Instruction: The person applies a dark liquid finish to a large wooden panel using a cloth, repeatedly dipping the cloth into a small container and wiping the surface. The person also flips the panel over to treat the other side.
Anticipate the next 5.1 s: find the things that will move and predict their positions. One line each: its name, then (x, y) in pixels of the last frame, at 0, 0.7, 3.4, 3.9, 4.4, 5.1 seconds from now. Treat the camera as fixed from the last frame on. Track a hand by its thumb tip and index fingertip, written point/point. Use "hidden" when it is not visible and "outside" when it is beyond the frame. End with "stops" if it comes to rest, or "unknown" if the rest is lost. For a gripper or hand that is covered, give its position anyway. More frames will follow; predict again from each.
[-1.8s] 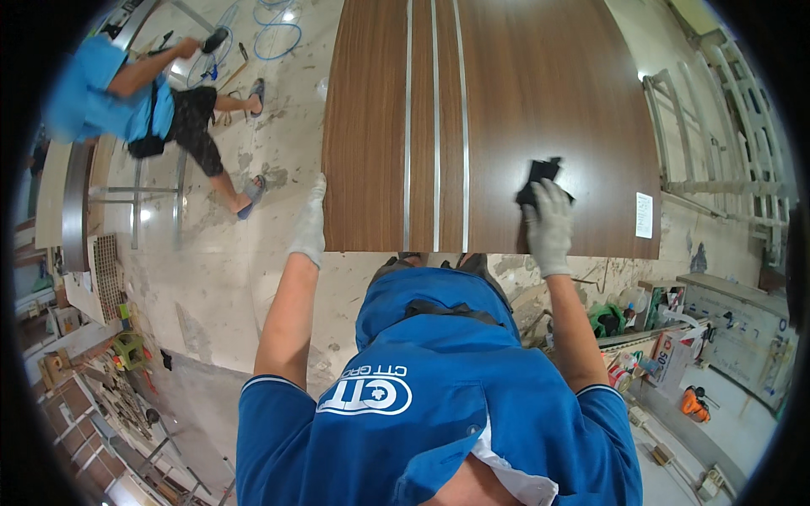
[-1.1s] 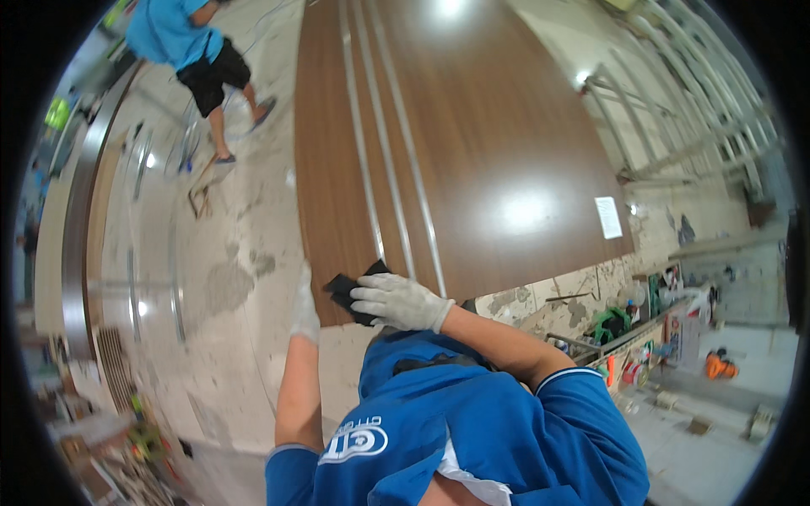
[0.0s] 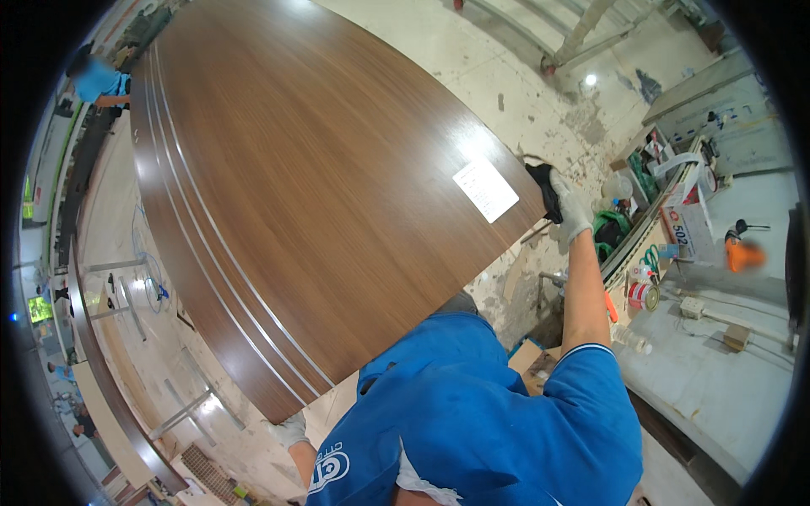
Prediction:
large brown wooden door panel with three stripes: (297, 171) (311, 156) (260, 25) outside outside (285, 117)
black cloth: (545, 187) (544, 211) hidden hidden hidden (622, 222)
right hand: (553, 171)/(548, 170) (535, 178)/(525, 192) unknown

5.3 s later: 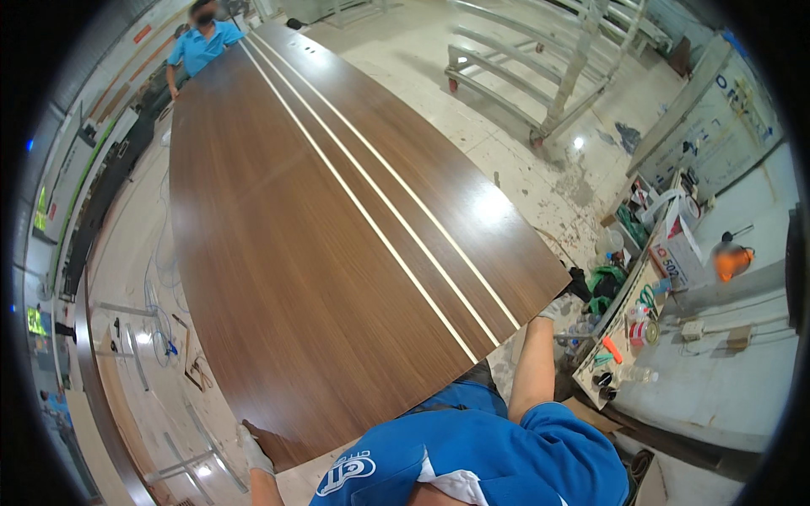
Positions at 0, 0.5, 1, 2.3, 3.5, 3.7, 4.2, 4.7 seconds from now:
large brown wooden door panel with three stripes: (323, 209) (307, 224) (340, 221) stops
black cloth: (576, 283) (563, 283) (292, 305) (391, 300) (444, 315) (436, 316) (429, 315) (410, 306)
left hand: (238, 424)/(244, 420) (249, 425)/(256, 426) (260, 427)/(274, 436) (262, 401)/(242, 398) (450, 320)/(442, 309) (442, 321)/(434, 310) (436, 315)/(425, 306) (420, 308)/(404, 293)
right hand: (579, 267)/(574, 259) (558, 280)/(555, 272) (292, 333)/(277, 320) (397, 317)/(396, 290) (610, 366)/(611, 365) (608, 370)/(608, 370) (613, 404)/(616, 410) (600, 395)/(605, 397)

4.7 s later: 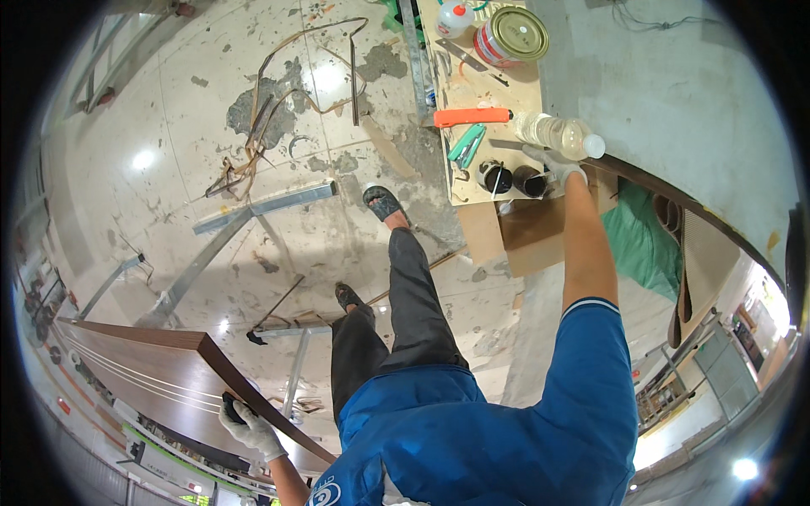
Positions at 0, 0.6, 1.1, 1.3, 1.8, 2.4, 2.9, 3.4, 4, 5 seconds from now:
black cloth: (232, 407) (244, 392) (213, 371) (157, 354) (160, 387) (208, 380) (207, 378) (200, 379) (261, 422) (266, 422)
small flat metal scraper blade: (506, 144) (457, 199) (367, 303) (306, 329) (258, 349) (236, 334) (190, 280) (206, 270) (240, 364) (277, 399)
left hand: (234, 403)/(222, 401) (249, 391)/(239, 389) (217, 374)/(210, 377) (165, 347)/(164, 345) (154, 383)/(153, 378) (216, 382)/(206, 385) (214, 379)/(205, 382) (205, 374)/(196, 375) (259, 427)/(249, 425) (259, 425)/(254, 427)
right hand: (536, 150)/(550, 136) (613, 224)/(604, 216) (395, 273)/(395, 261) (333, 284)/(330, 264) (269, 313)/(264, 285) (257, 305)/(225, 308) (224, 305)/(195, 305) (220, 286)/(195, 276) (260, 346)/(227, 358) (291, 396)/(280, 399)

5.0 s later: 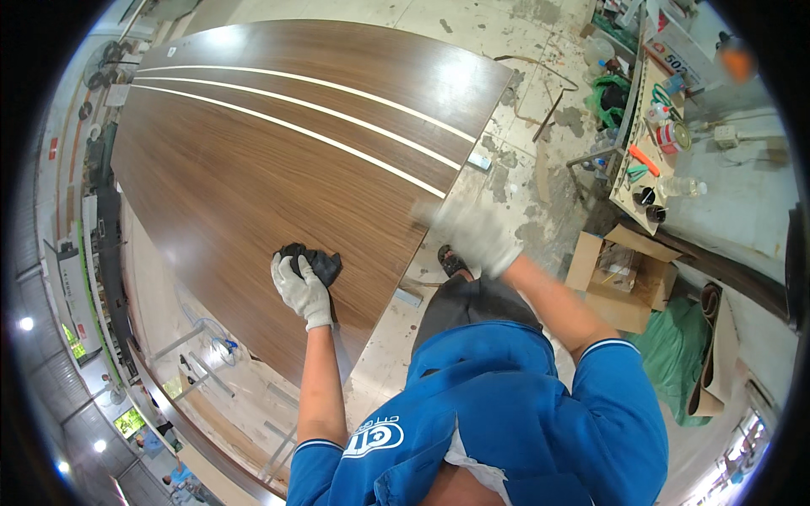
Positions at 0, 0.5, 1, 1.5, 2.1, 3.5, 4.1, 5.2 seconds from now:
black cloth: (313, 263) (304, 269) (307, 265) (288, 329) (290, 330) (298, 336) (290, 346) (291, 345)
small flat metal scraper blade: (421, 213) (385, 294) (411, 214) (365, 305) (352, 353) (338, 384) (434, 185) (357, 350)
left hand: (301, 258)/(289, 257) (293, 261)/(282, 262) (294, 258)/(284, 258) (279, 321)/(269, 318) (280, 324)/(270, 322) (288, 331)/(277, 326) (281, 339)/(273, 333) (285, 338)/(273, 332)
right hand: (448, 218)/(430, 212) (408, 273)/(383, 272) (442, 216)/(415, 202) (394, 295)/(369, 288) (371, 357)/(357, 352) (351, 382)/(335, 378) (451, 209)/(429, 191) (383, 350)/(357, 341)

